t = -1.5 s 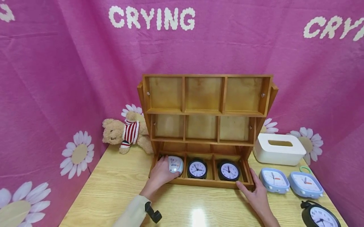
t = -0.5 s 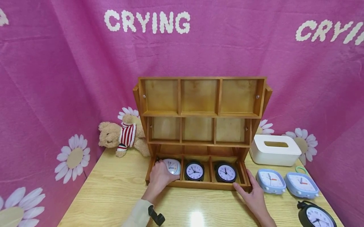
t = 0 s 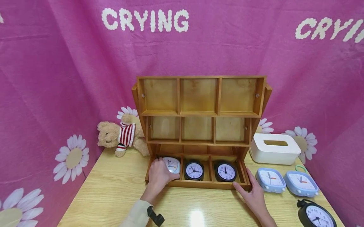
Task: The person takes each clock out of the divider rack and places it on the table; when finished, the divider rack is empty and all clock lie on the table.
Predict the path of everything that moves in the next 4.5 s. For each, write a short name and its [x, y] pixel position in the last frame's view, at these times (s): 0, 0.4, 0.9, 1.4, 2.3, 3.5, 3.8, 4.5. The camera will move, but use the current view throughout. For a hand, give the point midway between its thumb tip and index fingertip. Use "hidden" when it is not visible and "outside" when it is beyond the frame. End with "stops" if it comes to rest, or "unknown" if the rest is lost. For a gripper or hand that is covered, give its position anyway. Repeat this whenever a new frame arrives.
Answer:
light blue square alarm clock: [171, 166] [169, 163] [163, 162] [147, 166] [130, 169] stops
left hand: [174, 167] [173, 165] [166, 162] [152, 165] [134, 168] [134, 168] [135, 166] [131, 165]

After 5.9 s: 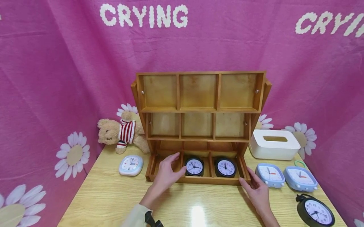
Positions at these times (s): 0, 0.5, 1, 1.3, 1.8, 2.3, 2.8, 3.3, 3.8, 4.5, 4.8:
small black round alarm clock: [194, 166] [194, 166] [197, 166] [198, 166] [199, 166] [199, 163] [196, 160] [188, 161] [177, 165] [148, 165] [131, 165]
left hand: [185, 158] [194, 162] [200, 164] [201, 167] [203, 171] [201, 163] [199, 158] [192, 159] [181, 163] [153, 163] [137, 163]

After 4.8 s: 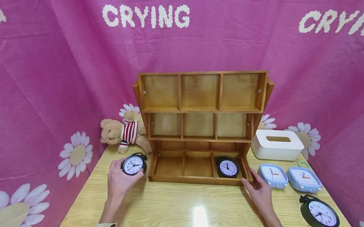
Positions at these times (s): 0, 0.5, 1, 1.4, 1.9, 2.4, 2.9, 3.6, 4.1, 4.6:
small black round alarm clock: [133, 165] [110, 163] [105, 165] [107, 167] stops
left hand: [139, 163] [116, 160] [111, 162] [113, 164] [113, 162] [122, 157] [143, 158] [180, 161] [207, 161] [226, 162]

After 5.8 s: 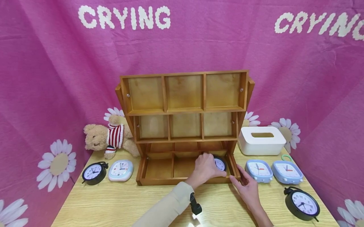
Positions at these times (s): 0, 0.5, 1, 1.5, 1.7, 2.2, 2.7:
small black round alarm clock: [217, 165] [216, 160] [200, 160] [164, 175] [151, 177] [121, 187] [91, 199]
left hand: [220, 167] [218, 159] [202, 159] [167, 174] [155, 175] [125, 184] [97, 195]

